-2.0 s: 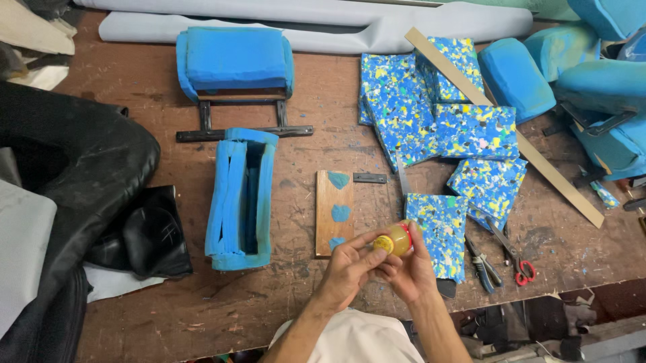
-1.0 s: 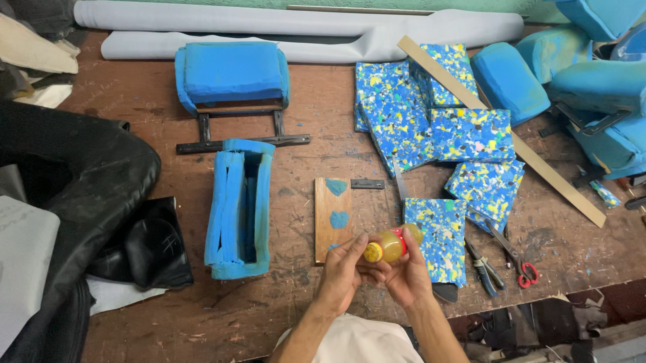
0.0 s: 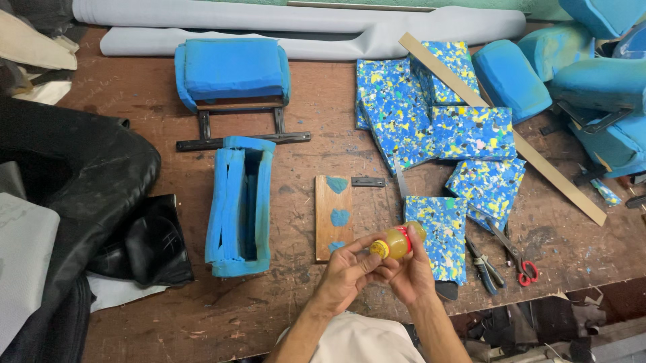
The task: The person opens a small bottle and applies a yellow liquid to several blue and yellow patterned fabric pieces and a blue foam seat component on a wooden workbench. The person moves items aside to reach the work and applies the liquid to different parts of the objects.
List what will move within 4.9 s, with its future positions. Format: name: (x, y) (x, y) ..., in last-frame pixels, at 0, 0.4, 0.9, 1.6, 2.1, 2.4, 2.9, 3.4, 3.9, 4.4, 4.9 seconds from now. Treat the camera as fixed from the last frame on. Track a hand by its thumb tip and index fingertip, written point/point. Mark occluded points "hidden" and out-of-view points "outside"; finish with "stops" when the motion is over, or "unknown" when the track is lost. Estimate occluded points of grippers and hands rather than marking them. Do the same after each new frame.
plastic bottle of yellow liquid with red label and yellow cap: (399, 241) (393, 243) (383, 244) (389, 243) (392, 245) (388, 243) (388, 243) stops
left hand: (375, 255)/(386, 237) (355, 242)/(370, 241) (348, 246)/(361, 243) (344, 237)/(369, 242) (372, 257)/(377, 241) (370, 257)/(372, 239) (357, 236)/(365, 245) (375, 257)/(378, 236) (349, 235)/(367, 236) (365, 246)/(375, 237) (364, 242)/(372, 234)
right hand: (415, 228)/(389, 235) (406, 234)/(382, 238) (393, 233)/(370, 237) (402, 234)/(379, 238) (405, 231)/(380, 237) (400, 235)/(377, 239) (399, 233)/(377, 234) (409, 233)/(388, 236) (402, 232)/(380, 234) stops

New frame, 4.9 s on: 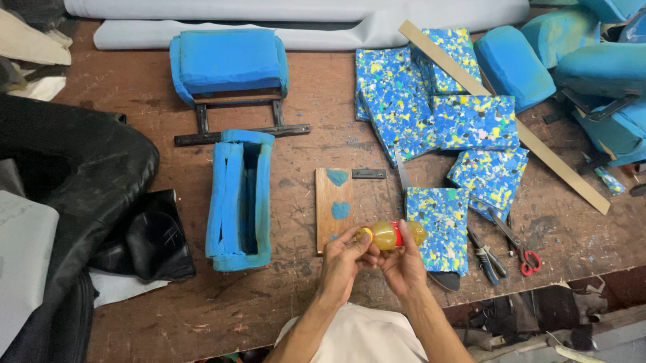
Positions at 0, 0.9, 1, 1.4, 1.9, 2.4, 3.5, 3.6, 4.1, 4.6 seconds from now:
left hand: (366, 235)/(373, 227) (367, 238)/(378, 231) (367, 239)/(380, 230) (367, 240)/(377, 232) (372, 236)/(380, 228) (370, 243)/(381, 226) (379, 248)/(383, 227) (379, 244)/(383, 227) (373, 246)/(385, 225) (370, 239)/(383, 224)
right hand: (405, 225)/(382, 228) (412, 227)/(390, 228) (412, 226)/(388, 229) (412, 227)/(392, 225) (415, 225)/(393, 227) (418, 224)/(400, 220) (421, 225)/(402, 222) (421, 227)/(401, 224) (422, 221)/(396, 223) (421, 227)/(395, 229)

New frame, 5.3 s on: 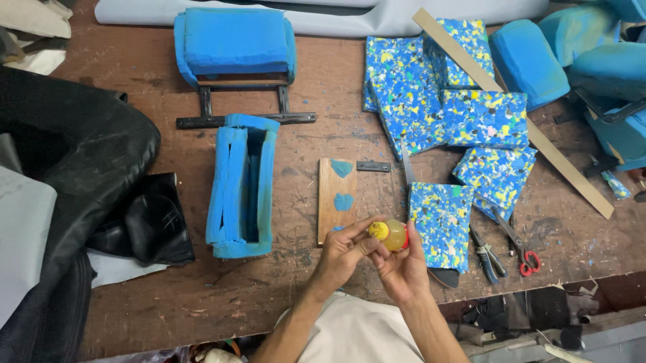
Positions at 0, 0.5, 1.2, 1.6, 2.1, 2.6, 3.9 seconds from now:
plastic bottle of yellow liquid with red label and yellow cap: (395, 235) (397, 235) (400, 234) (399, 233) (405, 233) stops
left hand: (378, 241)/(385, 217) (378, 235)/(387, 219) (375, 221)/(382, 217) (386, 254)/(390, 216) (377, 230)/(386, 219) (368, 218)/(379, 220) (371, 224)/(381, 222)

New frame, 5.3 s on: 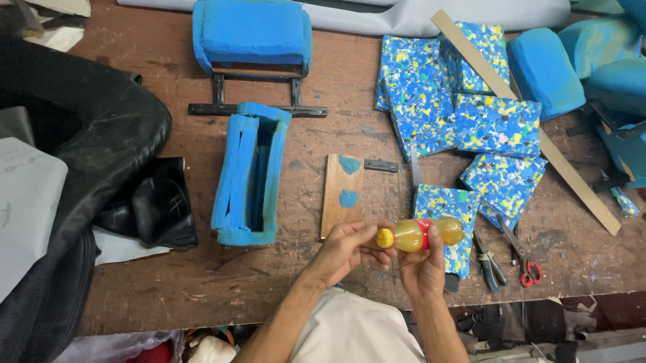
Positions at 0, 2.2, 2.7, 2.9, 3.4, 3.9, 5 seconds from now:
plastic bottle of yellow liquid with red label and yellow cap: (422, 234) hidden hidden hidden (378, 205) (382, 217) (394, 225)

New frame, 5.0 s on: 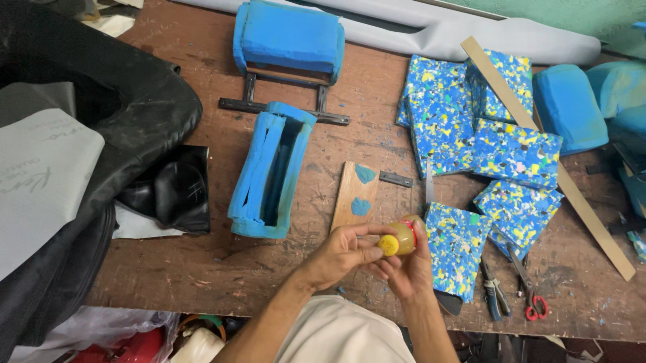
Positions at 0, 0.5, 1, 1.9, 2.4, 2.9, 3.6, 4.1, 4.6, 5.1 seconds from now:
plastic bottle of yellow liquid with red label and yellow cap: (401, 239) (402, 235) (406, 232) (414, 237) (414, 237) (418, 236) (417, 238) (423, 239) (423, 239) (403, 239)
left hand: (383, 252)/(397, 233) (378, 237)/(391, 224) (387, 242)/(395, 218) (384, 236)/(397, 224) (385, 236)/(398, 225) (377, 227)/(382, 222) (379, 236)/(381, 232) (381, 241)/(379, 240) (357, 261)/(353, 273) (270, 305)/(264, 301)
right hand: (421, 224)/(396, 225) (423, 222)/(395, 226) (428, 224)/(407, 222) (433, 229)/(401, 227) (433, 228)/(401, 227) (434, 228)/(417, 224) (433, 229)/(414, 226) (437, 233)/(423, 228) (445, 231)/(425, 229) (422, 229)/(400, 228)

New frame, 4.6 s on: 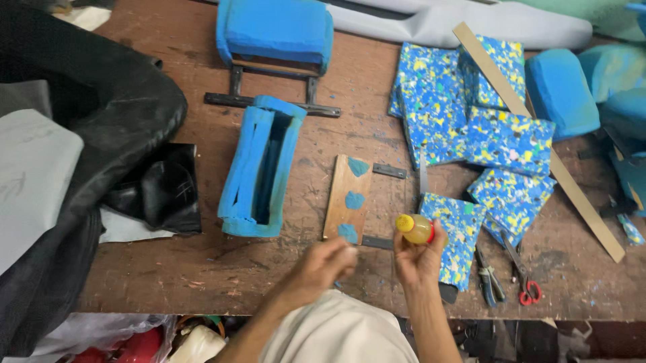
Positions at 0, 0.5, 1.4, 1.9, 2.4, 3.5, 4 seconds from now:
plastic bottle of yellow liquid with red label and yellow cap: (418, 230) (399, 230) (400, 231) (385, 240) (383, 237) (421, 236) (452, 239)
left hand: (353, 255)/(349, 268) (267, 302)/(261, 298) (292, 279)/(289, 275) (376, 273)/(384, 239) (363, 249)/(381, 238) (319, 255)/(316, 251) (332, 251)/(326, 254)
right hand: (439, 221)/(420, 219) (417, 219)/(395, 220) (411, 219)/(399, 219) (399, 224)/(382, 226) (398, 221)/(374, 230) (408, 248)/(418, 224) (452, 248)/(452, 224)

